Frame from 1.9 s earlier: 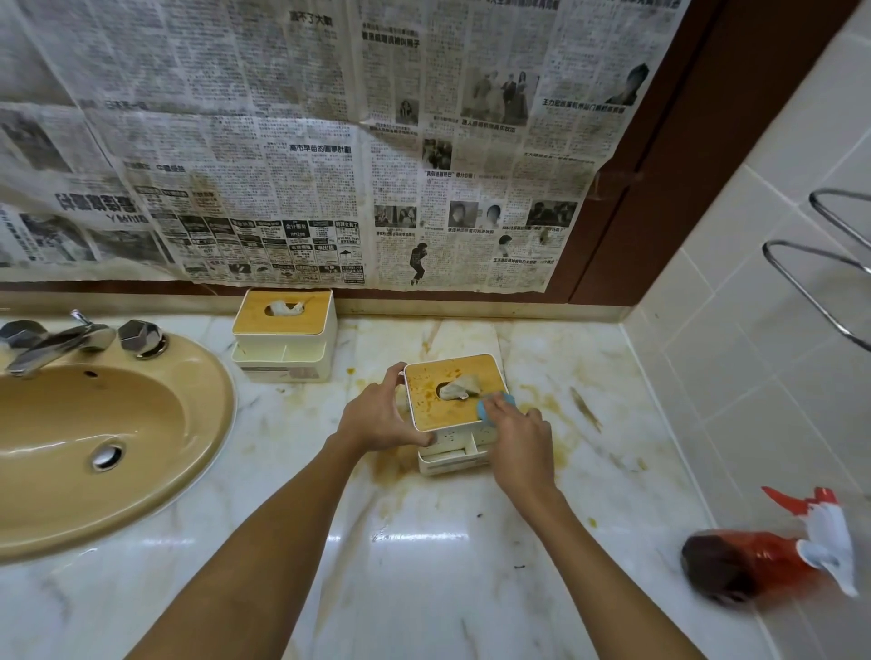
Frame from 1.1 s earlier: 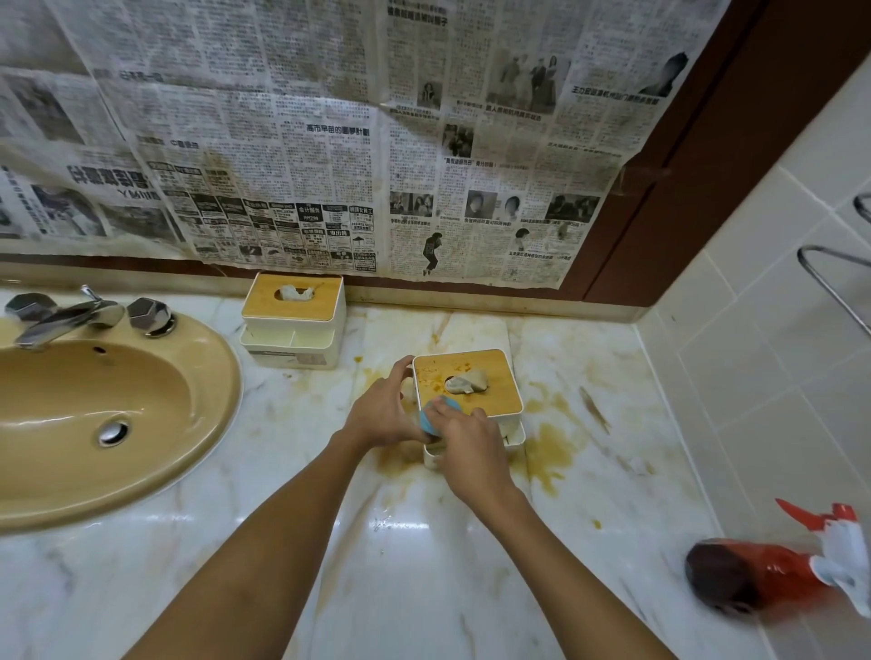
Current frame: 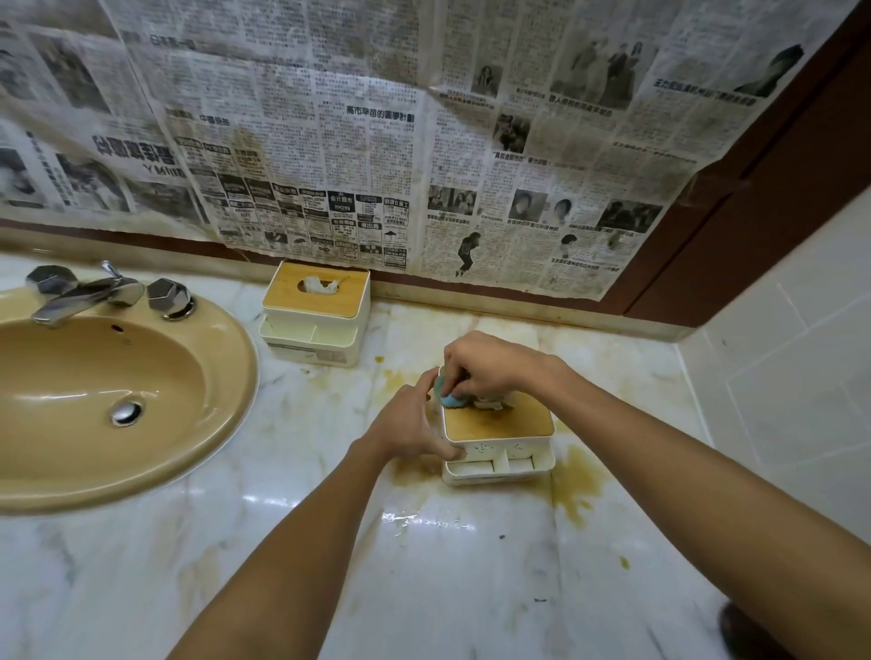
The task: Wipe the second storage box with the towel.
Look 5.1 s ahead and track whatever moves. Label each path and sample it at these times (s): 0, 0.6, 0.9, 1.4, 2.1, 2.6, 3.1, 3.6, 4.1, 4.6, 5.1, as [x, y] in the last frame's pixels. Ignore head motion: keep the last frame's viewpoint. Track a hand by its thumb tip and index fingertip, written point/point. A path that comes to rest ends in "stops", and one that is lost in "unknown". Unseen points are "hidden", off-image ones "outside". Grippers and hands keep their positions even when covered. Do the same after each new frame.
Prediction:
white tissue storage box with wooden lid: [497, 425] [496, 417] [497, 417] [497, 417] [494, 417] [497, 410] [492, 418] [502, 420] [523, 419] [554, 357] [567, 358]
small blue towel: [450, 389] [505, 369] [512, 373] [516, 373] [457, 349] [457, 411] [548, 455] [593, 432] [615, 399] [612, 363] [619, 328]
left hand: [465, 456]/[446, 379] [466, 456]/[447, 371] [465, 456]/[448, 371] [464, 456]/[446, 371] [468, 455]/[447, 375] [459, 453]/[448, 375] [479, 465]/[439, 356] [527, 456]/[517, 337] [530, 449]/[531, 352] [549, 392]/[549, 282] [566, 388]/[565, 271]
right hand: [458, 394]/[446, 394] [522, 363]/[512, 374] [525, 376]/[514, 379] [529, 382]/[517, 384] [457, 352]/[449, 343] [464, 406]/[455, 393] [549, 432]/[547, 418] [587, 424]/[588, 412] [631, 391]/[625, 373] [621, 386]/[605, 352] [634, 359]/[620, 319]

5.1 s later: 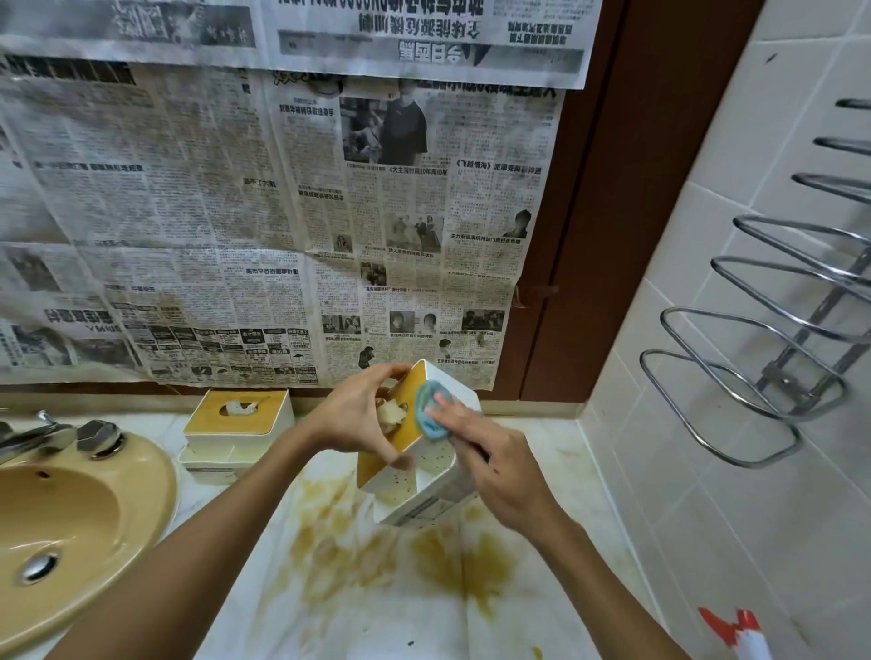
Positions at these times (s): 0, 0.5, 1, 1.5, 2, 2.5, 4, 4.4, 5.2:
white tissue storage box with wooden lid: [418, 442] [434, 464] [405, 451] [411, 461] [414, 459] [411, 448] [413, 458] [425, 442] [421, 447]
small blue towel: [434, 411] [468, 401] [477, 511] [474, 518] [478, 518] [497, 475] [440, 492] [456, 468] [450, 478]
left hand: [410, 468]/[416, 371] [426, 486]/[423, 383] [428, 445]/[382, 385] [432, 451]/[380, 378] [380, 471]/[390, 497] [377, 437]/[379, 453] [383, 446]/[380, 441] [394, 433]/[387, 440] [390, 421]/[381, 433]
right hand: [452, 434]/[431, 404] [479, 422]/[467, 391] [471, 450]/[464, 464] [459, 454]/[457, 482] [460, 453]/[458, 482] [505, 469]/[500, 454] [467, 507]/[449, 483] [467, 474]/[469, 466] [458, 481]/[459, 477]

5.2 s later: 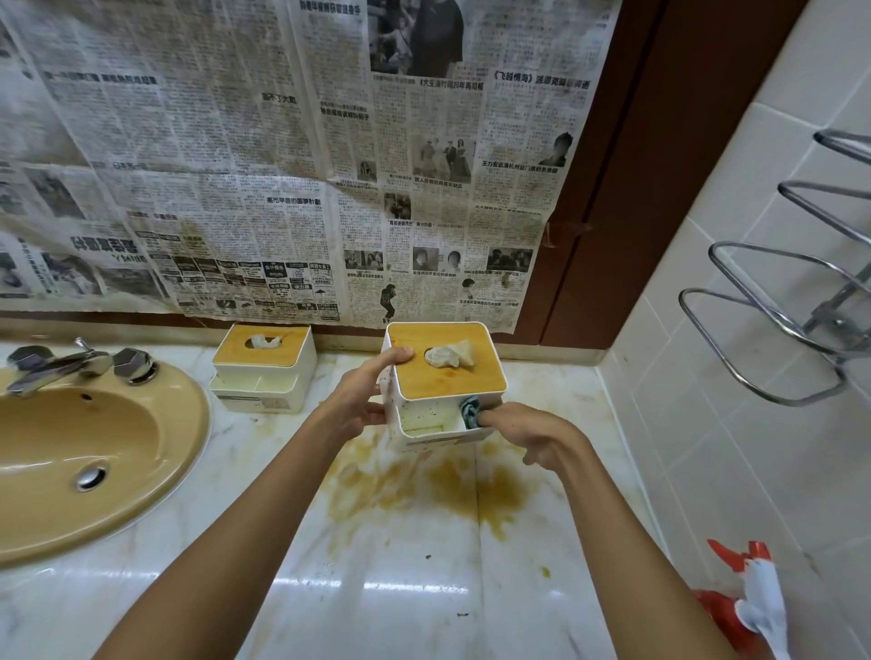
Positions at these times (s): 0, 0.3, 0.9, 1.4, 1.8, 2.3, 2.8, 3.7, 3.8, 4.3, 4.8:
small blue towel: [471, 412] [472, 408] [480, 400] [472, 379] [445, 399] [436, 429] [452, 420] [446, 435] [447, 428] [451, 414] [487, 399]
left hand: [415, 354]/[404, 368] [413, 356]/[403, 370] [415, 356]/[407, 379] [420, 353]/[407, 373] [422, 353]/[402, 375] [433, 361]/[412, 367] [423, 367]/[408, 381] [446, 361]/[425, 372] [440, 360]/[419, 375] [433, 352]/[405, 382] [430, 363]/[406, 390]
right hand: [480, 415]/[479, 412] [479, 404]/[477, 404] [462, 399]/[471, 413] [461, 381]/[472, 374] [471, 406]/[459, 414] [444, 433]/[438, 448] [432, 427]/[467, 418] [441, 436]/[450, 420] [454, 425]/[457, 420] [429, 425]/[438, 413] [494, 384]/[506, 388]

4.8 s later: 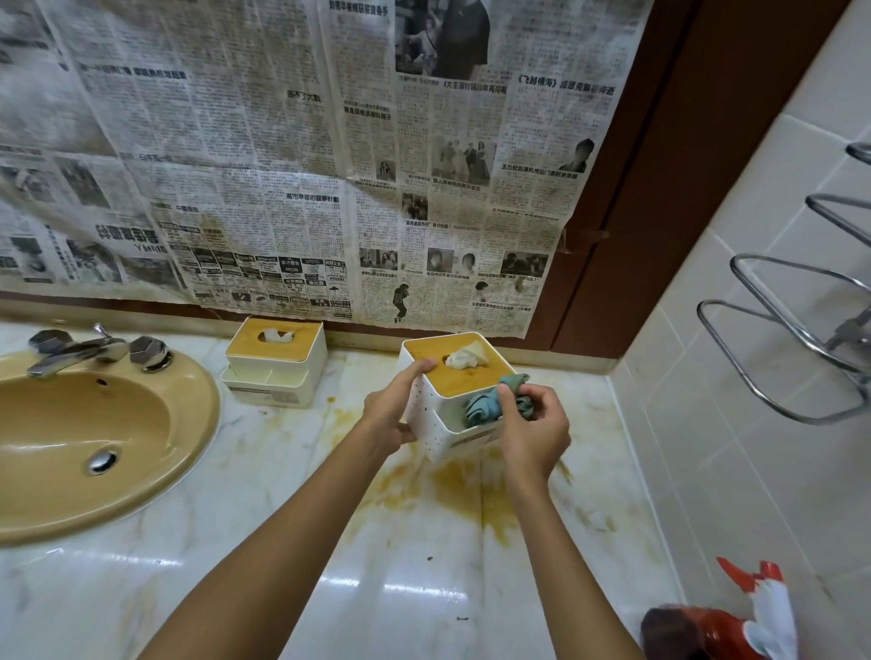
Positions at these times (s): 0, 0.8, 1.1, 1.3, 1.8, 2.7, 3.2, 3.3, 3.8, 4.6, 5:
white tissue storage box with wooden lid: [456, 395] [463, 374] [476, 362] [485, 358] [481, 339] [467, 346] [449, 358] [448, 354] [459, 373] [471, 333] [471, 336]
small blue towel: [497, 403] [480, 381] [501, 358] [476, 383] [491, 367] [498, 367] [480, 371] [485, 367] [531, 376] [509, 306] [521, 308]
left hand: [441, 364]/[415, 390] [431, 348]/[434, 402] [443, 331]/[447, 388] [449, 332]/[457, 389] [444, 314]/[455, 368] [445, 322]/[448, 355] [439, 335]/[450, 370] [418, 336]/[442, 388] [420, 356]/[445, 414] [438, 317]/[467, 377] [446, 320]/[472, 386]
right hand: [504, 388]/[516, 393] [482, 390]/[486, 380] [506, 368]/[511, 356] [477, 388]/[473, 378] [486, 375]/[485, 361] [502, 367]/[499, 350] [474, 366]/[484, 369] [478, 364]/[487, 367] [514, 348]/[509, 337] [509, 336]/[507, 306] [523, 332]/[519, 296]

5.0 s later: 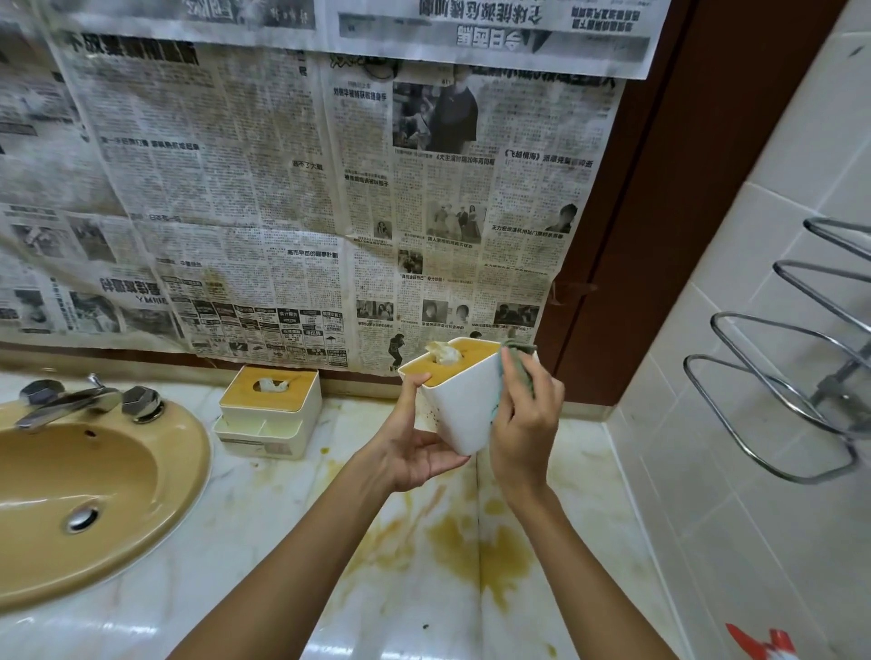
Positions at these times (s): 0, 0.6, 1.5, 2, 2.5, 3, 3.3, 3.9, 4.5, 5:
white tissue storage box with wooden lid: [465, 389] [476, 377] [443, 393] [452, 404] [453, 406] [469, 388] [460, 388] [467, 390] [476, 382] [469, 388]
small blue towel: [513, 362] [473, 389] [485, 473] [537, 458] [532, 447] [477, 396] [477, 392] [488, 391] [506, 412] [534, 408]
left hand: [440, 374]/[467, 439] [431, 362]/[469, 433] [447, 391]/[446, 422] [394, 374]/[402, 427] [421, 394]/[432, 449] [434, 375]/[458, 442] [428, 378]/[448, 444] [441, 376]/[462, 443] [447, 368]/[467, 442] [431, 374]/[448, 445]
right hand: [516, 385]/[511, 350] [491, 409]/[472, 384] [463, 386]/[459, 417] [500, 388]/[492, 425] [518, 390]/[508, 403] [475, 401]/[482, 366] [492, 402]/[472, 367] [502, 389]/[485, 359] [520, 408]/[508, 377] [547, 376]/[534, 361]

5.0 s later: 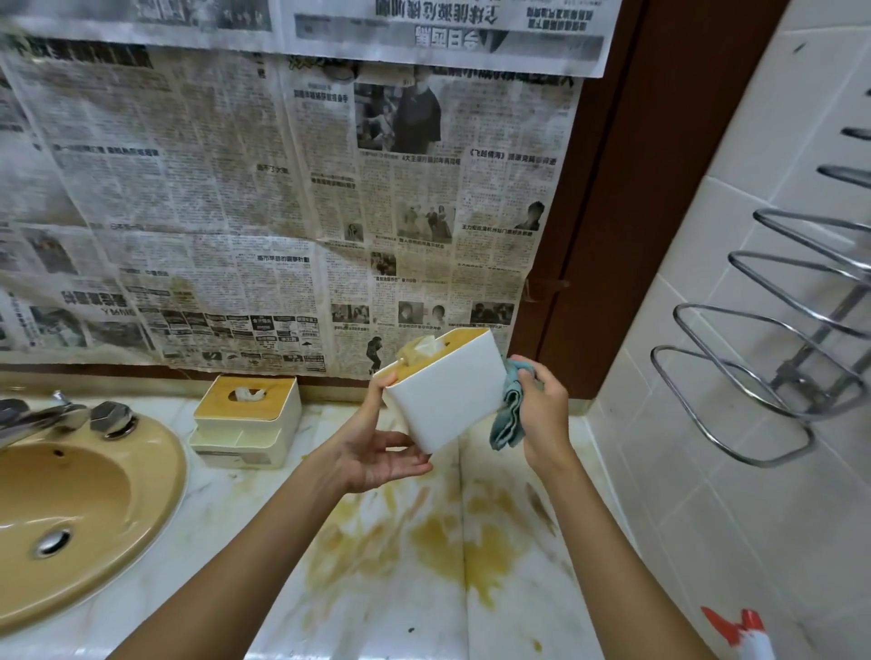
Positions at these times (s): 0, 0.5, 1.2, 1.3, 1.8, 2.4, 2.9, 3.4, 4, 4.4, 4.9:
white tissue storage box with wooden lid: [445, 388] [440, 398] [450, 404] [450, 403] [438, 413] [431, 385] [431, 388] [428, 394] [420, 386] [407, 379] [401, 415]
small blue towel: [510, 406] [466, 487] [475, 485] [474, 485] [496, 452] [480, 451] [464, 365] [457, 351] [483, 356] [471, 381] [456, 469]
left hand: [405, 376]/[427, 447] [429, 408]/[428, 440] [474, 439]/[408, 354] [468, 438]/[411, 356] [460, 388]/[428, 402] [423, 354]/[420, 397] [404, 367]/[429, 401] [401, 371]/[429, 408] [383, 377]/[416, 398] [358, 376]/[399, 394] [361, 396]/[391, 427]
right hand: [522, 373]/[508, 359] [454, 396]/[453, 413] [456, 402]/[458, 426] [453, 402]/[459, 425] [494, 422]/[505, 416] [483, 430]/[486, 413] [471, 360]/[470, 330] [469, 351]/[458, 314] [495, 361]/[487, 325] [487, 407]/[471, 363] [461, 477]/[453, 437]

